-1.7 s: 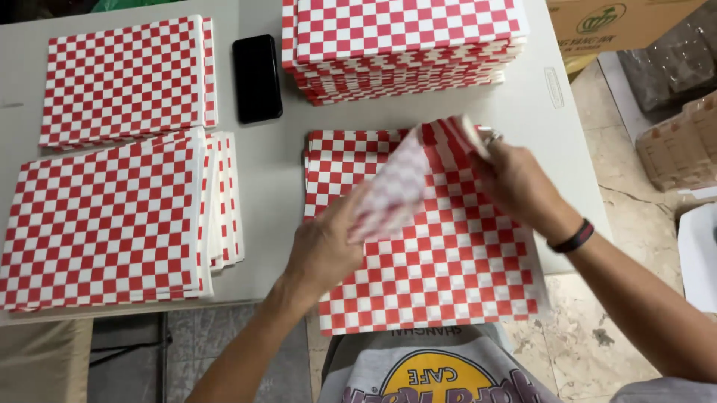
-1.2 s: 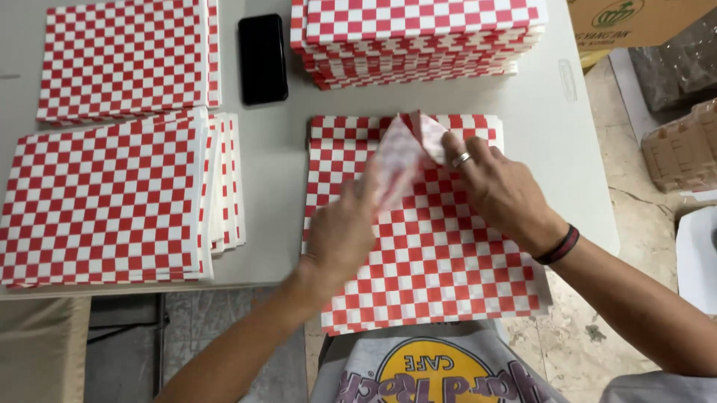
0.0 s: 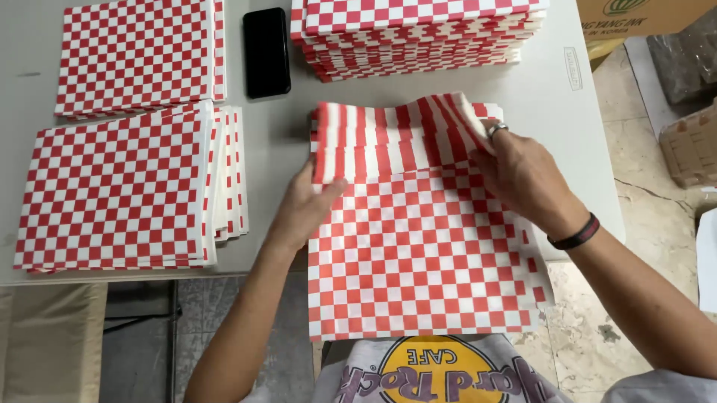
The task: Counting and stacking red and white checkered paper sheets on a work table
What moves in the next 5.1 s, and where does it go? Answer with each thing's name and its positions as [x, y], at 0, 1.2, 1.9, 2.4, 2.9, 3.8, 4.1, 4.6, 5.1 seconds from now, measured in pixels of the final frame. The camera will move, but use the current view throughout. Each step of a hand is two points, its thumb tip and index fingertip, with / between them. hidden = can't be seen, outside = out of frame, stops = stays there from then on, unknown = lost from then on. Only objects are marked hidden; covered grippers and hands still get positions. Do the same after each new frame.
bundle of red and white checkered paper sheets: [417, 222] [425, 210] [431, 225] [430, 235] [427, 229] [423, 213] [426, 217] [424, 232] [427, 235]
left hand: [349, 189]/[347, 156] [347, 188]/[347, 165] [351, 207]/[359, 153] [355, 207]/[357, 154] [361, 204]/[350, 175] [355, 191]/[346, 166] [363, 195]/[351, 165] [362, 207]/[366, 157] [356, 219]/[360, 160]
right hand: [479, 166]/[483, 154] [478, 158]/[482, 126] [479, 171]/[485, 151] [477, 177]/[476, 143] [479, 173]/[492, 177] [479, 162]/[482, 153] [468, 170]/[475, 161] [476, 189]/[464, 148] [474, 194]/[467, 157]

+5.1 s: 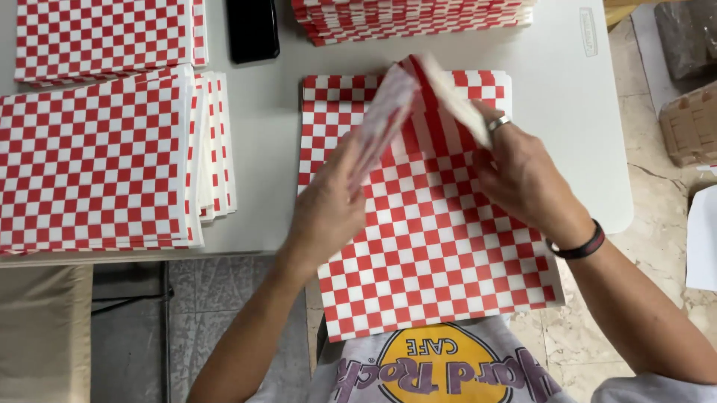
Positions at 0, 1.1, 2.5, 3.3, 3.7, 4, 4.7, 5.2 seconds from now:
bundle of red and white checkered paper sheets: [429, 210] [458, 124] [431, 85] [421, 164] [412, 175] [424, 177] [421, 176] [431, 182]
left hand: [352, 193]/[357, 128] [317, 144]/[306, 90] [330, 100]/[312, 61] [352, 146]/[342, 146] [345, 162]/[345, 128] [354, 165]/[358, 116] [346, 142]/[338, 117] [355, 155]/[366, 114]
right hand: [480, 166]/[473, 125] [596, 103]/[619, 94] [525, 82]/[543, 36] [482, 136]/[495, 149] [496, 153]/[466, 106] [487, 130]/[480, 99] [472, 100]/[486, 109] [479, 117]/[486, 126]

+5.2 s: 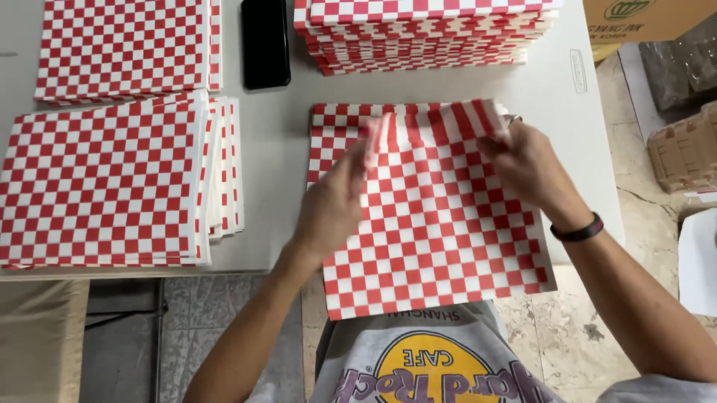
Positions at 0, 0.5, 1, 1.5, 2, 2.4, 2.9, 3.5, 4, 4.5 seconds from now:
bundle of red and white checkered paper sheets: [435, 210] [440, 232] [439, 225] [441, 236] [442, 244] [435, 233] [428, 199] [436, 216] [436, 212] [430, 202]
left hand: [364, 183]/[375, 146] [385, 205]/[405, 166] [367, 193]/[363, 153] [370, 198]/[382, 159] [367, 201]/[386, 160] [364, 195]/[355, 180] [351, 149]/[354, 133] [353, 173]/[373, 134] [355, 172]/[369, 130] [352, 173]/[356, 130]
right hand: [479, 152]/[486, 159] [479, 177]/[462, 137] [475, 165]/[487, 162] [487, 163]/[483, 140] [483, 165]/[480, 136] [483, 143]/[496, 152] [495, 120]/[493, 124] [492, 141]/[481, 120] [484, 144]/[487, 137] [487, 137]/[485, 123]

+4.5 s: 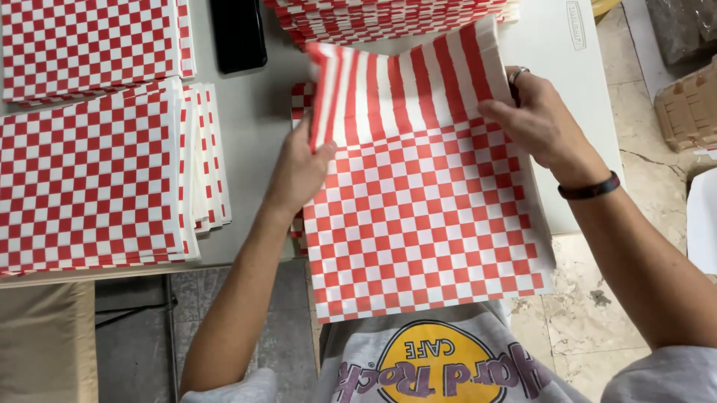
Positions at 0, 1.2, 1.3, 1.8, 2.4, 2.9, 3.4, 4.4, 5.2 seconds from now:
bundle of red and white checkered paper sheets: [420, 181] [418, 185] [416, 184] [426, 194] [424, 187] [437, 219] [452, 111] [421, 131] [416, 105]
left hand: [335, 156]/[336, 109] [335, 140]/[327, 124] [333, 143]/[328, 125] [329, 160]/[324, 126] [340, 169]/[329, 139] [361, 192]/[376, 143] [315, 145]/[308, 93] [321, 161]/[281, 122] [325, 147]/[299, 110]
right hand: [478, 106]/[475, 91] [479, 107]/[494, 101] [474, 104]/[492, 114] [481, 125]/[479, 80] [477, 122]/[493, 124] [474, 168]/[458, 105] [551, 90]/[592, 11] [514, 118]/[539, 83] [505, 102]/[520, 51]

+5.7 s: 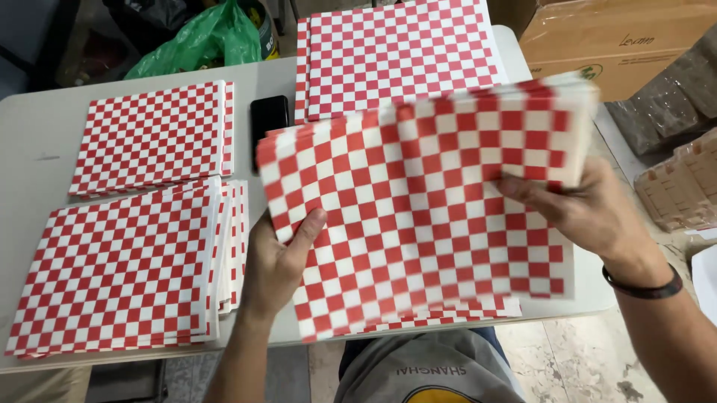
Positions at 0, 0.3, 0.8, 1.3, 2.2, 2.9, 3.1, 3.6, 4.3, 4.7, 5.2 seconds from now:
bundle of red and white checkered paper sheets: [426, 210] [412, 240] [410, 231] [415, 228] [421, 222] [423, 216] [421, 217] [425, 223] [434, 232] [428, 232] [432, 226]
left hand: [321, 217]/[318, 201] [344, 225]/[338, 227] [332, 248]/[325, 215] [310, 257]/[325, 225] [328, 257]/[322, 233] [436, 262]/[449, 242] [428, 237]/[438, 212] [459, 266]/[463, 256] [370, 225]/[343, 193] [359, 219]/[332, 190] [327, 207]/[283, 174]
right hand: [510, 192]/[502, 175] [454, 205]/[462, 207] [475, 201]/[468, 201] [480, 206]/[476, 210] [489, 206]/[481, 205] [505, 182]/[479, 210] [554, 186]/[474, 223] [539, 234]/[494, 247] [498, 223]/[494, 236] [493, 199]/[499, 222] [511, 209]/[505, 201]

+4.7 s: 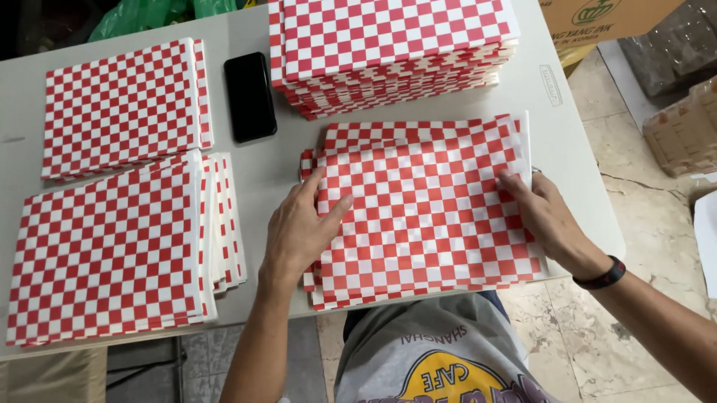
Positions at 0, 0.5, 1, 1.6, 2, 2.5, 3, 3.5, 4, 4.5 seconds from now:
bundle of red and white checkered paper sheets: [426, 207] [429, 203] [434, 221] [427, 214] [426, 208] [428, 209] [429, 212] [426, 216] [422, 215] [417, 212]
left hand: [351, 198]/[321, 167] [315, 187]/[266, 153] [324, 211]/[332, 190] [331, 185]/[329, 188] [327, 178]/[328, 195] [324, 169]/[315, 167] [330, 136]/[334, 136] [340, 158]/[329, 141] [340, 166]/[337, 146] [303, 164]/[298, 151]
right hand: [495, 169]/[502, 192] [516, 182]/[510, 172] [500, 187]/[508, 189] [497, 167]/[492, 184] [497, 180]/[495, 180] [495, 186]/[493, 183] [498, 183]/[492, 183] [484, 174]/[495, 188] [483, 161]/[492, 163] [492, 164]/[493, 153]

